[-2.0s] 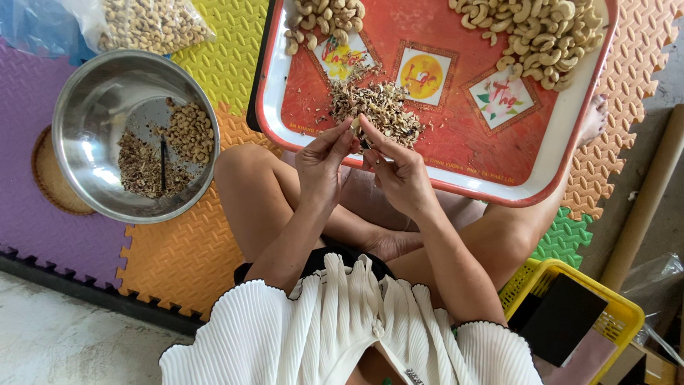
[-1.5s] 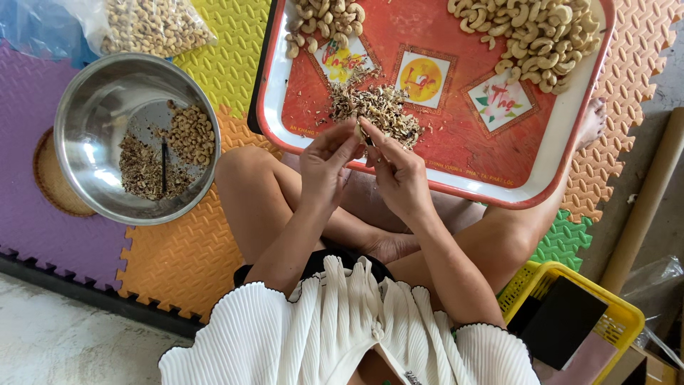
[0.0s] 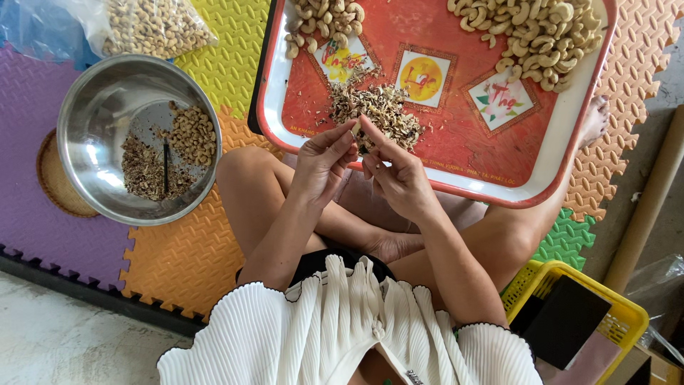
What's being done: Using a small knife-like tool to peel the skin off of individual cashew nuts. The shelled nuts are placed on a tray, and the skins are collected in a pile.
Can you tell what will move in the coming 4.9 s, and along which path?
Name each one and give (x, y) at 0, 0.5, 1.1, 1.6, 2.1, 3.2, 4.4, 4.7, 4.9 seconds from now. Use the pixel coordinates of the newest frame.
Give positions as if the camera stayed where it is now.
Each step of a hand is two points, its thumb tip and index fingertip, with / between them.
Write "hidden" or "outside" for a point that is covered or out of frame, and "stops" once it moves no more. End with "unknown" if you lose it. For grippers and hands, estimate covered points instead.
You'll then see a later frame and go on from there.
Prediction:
small black peeling knife: (369, 150) (366, 149) (369, 149) (380, 141) (362, 152) (370, 141) hidden hidden (397, 135)
cashew nut: (356, 127) (355, 132) (355, 136) (354, 131) (352, 136) (360, 135) outside hidden hidden
left hand: (349, 136)/(351, 123) (348, 138)/(352, 128) (349, 139)/(352, 131) (346, 136)/(352, 124) (343, 138)/(353, 131) (355, 141)/(350, 137) outside (356, 96)/(354, 79) (329, 111)/(329, 92)
right hand: (368, 156)/(364, 117) (368, 155)/(366, 120) (368, 154)/(362, 123) (381, 149)/(374, 119) (366, 159)/(362, 122) (372, 150)/(365, 122) (400, 154)/(386, 113) (417, 147)/(412, 116) (404, 146)/(396, 116)

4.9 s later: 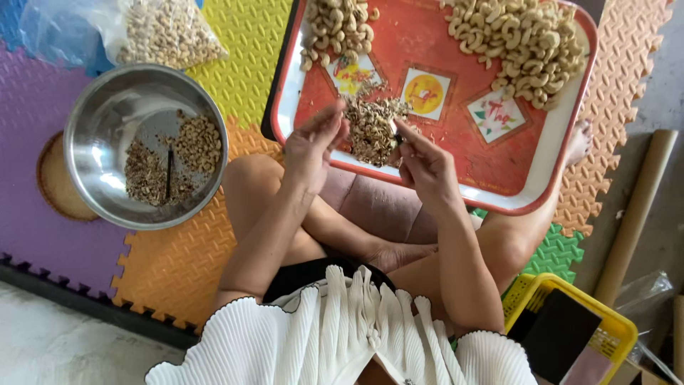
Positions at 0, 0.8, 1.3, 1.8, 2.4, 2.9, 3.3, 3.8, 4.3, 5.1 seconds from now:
small black peeling knife: (399, 139) (397, 157) (422, 153) (421, 153) (421, 154) (401, 134) (415, 128) (413, 126) (380, 145) (366, 149)
left hand: (336, 121)/(336, 104) (368, 132)/(372, 118) (423, 319)/(462, 316) (290, 301)/(337, 314) (309, 128)/(305, 138) (373, 145)/(369, 132) (388, 221)/(388, 208) (345, 227)/(340, 224) (344, 140)/(342, 131) (356, 150)/(348, 127)
right hand: (405, 149)/(397, 123) (380, 135)/(382, 115) (411, 133)/(412, 110) (409, 134)/(407, 111) (403, 133)/(407, 116) (383, 126)/(387, 105) (397, 127)/(390, 114) (401, 123)/(401, 105) (384, 157)/(379, 137) (373, 154)/(362, 131)

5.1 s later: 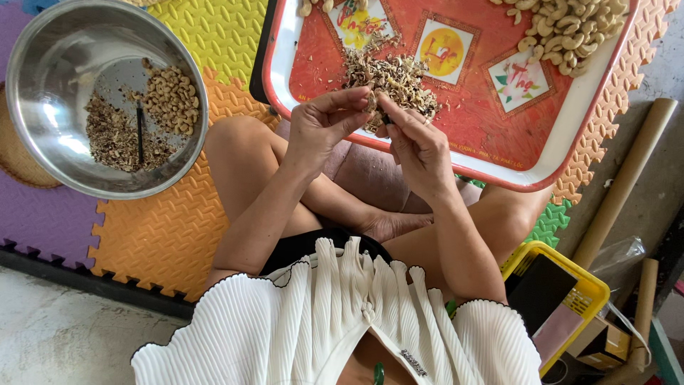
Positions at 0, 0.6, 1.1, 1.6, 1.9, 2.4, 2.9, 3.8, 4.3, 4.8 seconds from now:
small black peeling knife: (386, 119) (385, 118) (386, 123) (382, 122) (383, 122) (392, 109) (389, 115) (412, 122) (445, 109) (428, 99)
cashew nut: (371, 102) (374, 106) (367, 108) (366, 107) (366, 106) (376, 99) (373, 97) (383, 111) (389, 81) (398, 88)
left hand: (370, 118)/(363, 88) (366, 112)/(368, 99) (360, 109)/(362, 101) (353, 107)/(358, 106) (356, 102)/(362, 99) (365, 98)/(371, 94) (362, 95)/(371, 94) (386, 107)/(387, 104) (387, 90)/(387, 83) (393, 102)/(392, 83)
right hand: (393, 125)/(384, 97) (393, 125)/(383, 96) (386, 129)/(380, 96) (384, 128)/(381, 100) (386, 123)/(384, 93) (395, 119)/(394, 92) (392, 127)/(394, 94) (392, 116)/(399, 85) (419, 104)/(421, 94) (416, 107)/(419, 79)

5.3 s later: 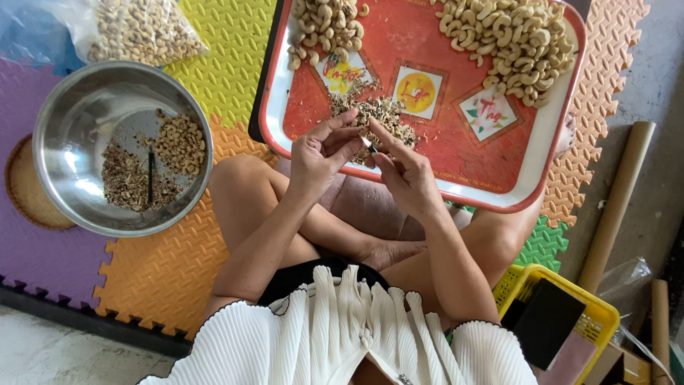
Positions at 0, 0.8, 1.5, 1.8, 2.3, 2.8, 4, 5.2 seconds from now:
small black peeling knife: (372, 150) (372, 149) (378, 145) (378, 143) (379, 142) (386, 137) (371, 149) hidden
left hand: (364, 144)/(356, 111) (361, 143)/(353, 113) (367, 143)/(355, 113) (369, 142)/(355, 112) (370, 142)/(357, 115) (363, 134)/(360, 117) (353, 140)/(357, 132) (364, 143)/(360, 132)

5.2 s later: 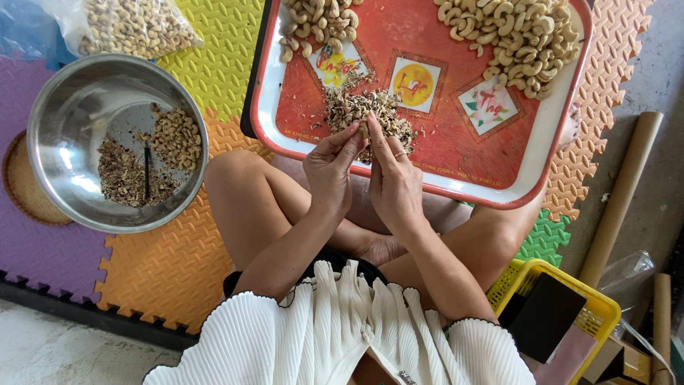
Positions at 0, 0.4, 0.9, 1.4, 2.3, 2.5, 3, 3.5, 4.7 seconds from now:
small black peeling knife: hidden (374, 139) (375, 139) (376, 139) (388, 133) (391, 132) (381, 144) (374, 144) (371, 138)
left hand: (359, 137)/(355, 126) (358, 132)/(355, 121) (356, 131)/(351, 117) (355, 128)/(353, 113) (360, 131)/(364, 124) (360, 130)/(362, 123) (358, 129)/(352, 110) (355, 128)/(350, 108) (362, 138)/(344, 108)
right hand: (373, 153)/(365, 112) (377, 149)/(369, 115) (383, 146)/(376, 113) (381, 148)/(376, 114) (382, 144)/(371, 117) (391, 142)/(386, 113) (378, 150)/(377, 115) (372, 152)/(370, 119) (371, 143)/(368, 113)

